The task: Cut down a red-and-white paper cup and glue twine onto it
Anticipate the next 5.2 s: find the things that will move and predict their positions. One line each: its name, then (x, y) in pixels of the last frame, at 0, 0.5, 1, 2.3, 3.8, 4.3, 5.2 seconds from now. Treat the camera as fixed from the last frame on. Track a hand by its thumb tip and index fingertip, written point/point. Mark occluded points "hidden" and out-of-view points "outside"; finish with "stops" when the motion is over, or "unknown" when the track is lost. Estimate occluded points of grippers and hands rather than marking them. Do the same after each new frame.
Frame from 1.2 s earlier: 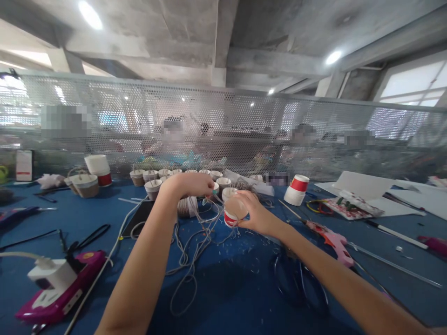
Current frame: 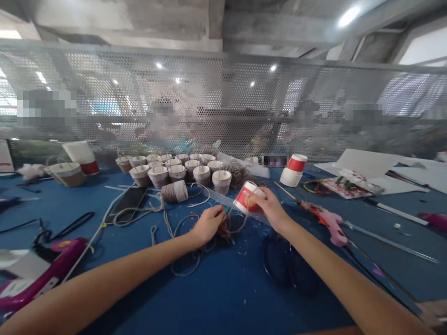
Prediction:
red-and-white paper cup: (248, 197) (251, 197) (242, 201) (245, 201) (244, 206) stops
loose length of grey twine: (196, 240) (210, 241) (206, 243) (199, 240) (193, 247) (197, 245) (199, 247)
clear plastic strip: (225, 201) (225, 201) (225, 201) (225, 201) (225, 201) (202, 208) (280, 196)
left hand: (227, 212)/(225, 220) (245, 258)/(242, 264) (246, 250)/(241, 253) (193, 202)/(200, 200) (204, 209)/(203, 219) (190, 179)/(187, 187) (206, 192)/(210, 194)
right hand: (248, 195)/(252, 191) (257, 187)/(252, 186) (240, 203)/(246, 187) (245, 195)/(249, 194) (242, 199)/(243, 196) stops

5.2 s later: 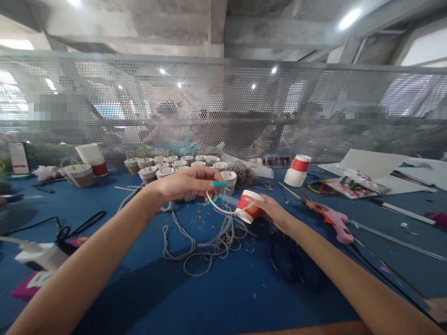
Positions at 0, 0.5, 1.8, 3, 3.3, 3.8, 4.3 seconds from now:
red-and-white paper cup: (249, 207) (249, 206) (253, 204) (261, 191) (250, 199) (250, 201) (244, 203)
loose length of grey twine: (211, 242) (211, 241) (209, 241) (210, 243) (204, 263) (204, 249) (208, 241)
left hand: (218, 190)/(221, 192) (220, 184)/(218, 188) (207, 156)/(205, 148) (195, 212)/(197, 211) (258, 244)/(261, 225) (244, 210)/(250, 208) (236, 190)/(235, 184)
right hand: (248, 200)/(249, 199) (248, 198)/(249, 198) (248, 205)/(252, 192) (259, 193)/(269, 180) (245, 205)/(253, 189) (245, 210)/(250, 191) (249, 206)/(258, 182)

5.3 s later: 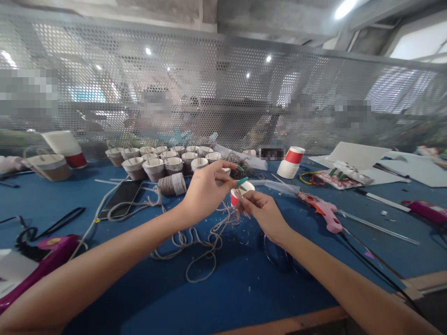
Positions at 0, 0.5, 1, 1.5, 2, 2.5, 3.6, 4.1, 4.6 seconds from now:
red-and-white paper cup: (241, 195) (241, 195) (241, 195) (241, 195) (241, 195) (241, 195) (221, 189) (221, 190) (226, 195)
loose length of grey twine: (206, 239) (204, 243) (200, 240) (207, 238) (218, 242) (226, 244) (219, 244) stops
pink hot glue gun: (325, 210) (325, 210) (325, 210) (325, 210) (325, 210) (325, 210) (322, 207) (361, 187) hidden
left hand: (235, 182)/(237, 169) (193, 141)/(198, 129) (122, 108)/(118, 100) (220, 162)/(224, 159) (247, 191)/(248, 188) (238, 209)/(239, 186) (225, 187)/(213, 180) (225, 187)/(215, 179) (227, 193)/(223, 183)
right hand: (239, 197)/(240, 207) (229, 222)/(237, 229) (233, 235)/(224, 228) (240, 212)/(248, 216) (235, 220)/(234, 195) (245, 194)/(239, 207) (310, 211)/(328, 217) (354, 203)/(356, 200) unknown

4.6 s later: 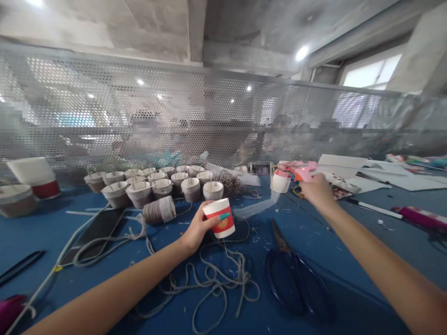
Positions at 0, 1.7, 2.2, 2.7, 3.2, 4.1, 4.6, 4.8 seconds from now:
red-and-white paper cup: (221, 219) (211, 213) (209, 213) (210, 209) (218, 208) (216, 198) (220, 213) (220, 219)
pink hot glue gun: hidden hidden (287, 183) (281, 186) (274, 191) (275, 189) (272, 193) (267, 195)
clear plastic strip: hidden (273, 199) (253, 212) stops
left hand: (222, 216)/(217, 204) (246, 256)/(246, 216) (219, 220)/(205, 198) (217, 211)/(204, 202) (226, 217)/(213, 195) (207, 201)/(212, 197) (213, 207)/(222, 204) (222, 217)/(225, 204)

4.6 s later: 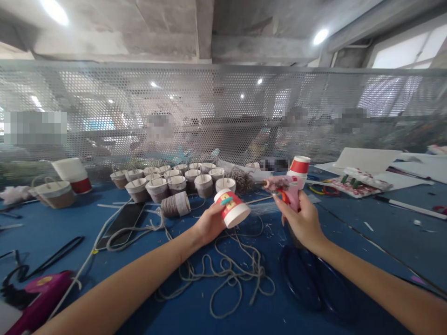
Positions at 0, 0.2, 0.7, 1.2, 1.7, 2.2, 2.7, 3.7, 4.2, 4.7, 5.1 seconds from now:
pink hot glue gun: (287, 188) (282, 191) (275, 193) (273, 194) (274, 194) (274, 194) (273, 193) (273, 193) (275, 192) (277, 192) (295, 184)
left hand: (226, 202)/(234, 200) (235, 212)/(238, 199) (239, 216)/(237, 199) (239, 216)/(239, 202) (238, 216)/(239, 201) (238, 216)/(239, 200) (238, 216)/(240, 200) (238, 216)/(240, 202) (237, 216)/(238, 200) (238, 217)/(233, 192) (227, 202)/(223, 192)
right hand: (276, 199)/(284, 200) (272, 204)/(282, 202) (270, 207)/(283, 213) (270, 208)/(281, 213) (271, 208)/(280, 211) (271, 207)/(278, 208) (272, 207)/(279, 209) (272, 208)/(279, 210) (273, 206)/(281, 209) (275, 204)/(281, 205) (294, 195)/(300, 194)

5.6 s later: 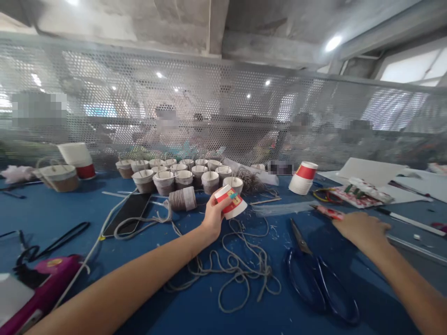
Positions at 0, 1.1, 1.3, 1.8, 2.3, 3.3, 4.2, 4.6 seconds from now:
red-and-white paper cup: (230, 201) (236, 204) (237, 204) (238, 205) (249, 214) (249, 221) stops
loose length of grey twine: (236, 267) (239, 266) (243, 268) (242, 267) (249, 266) stops
pink hot glue gun: (337, 216) (353, 226) stops
left hand: (234, 198)/(229, 191) (238, 200)/(232, 194) (237, 200)/(233, 193) (239, 200)/(238, 195) (250, 213)/(245, 194) (253, 221)/(252, 202) (246, 210)/(252, 198) (246, 211)/(252, 198)
right hand: (329, 210)/(344, 217) (267, 200)/(263, 208) (271, 193)/(267, 200) (267, 205)/(269, 208) (268, 199)/(273, 213) (265, 206)/(268, 224) stops

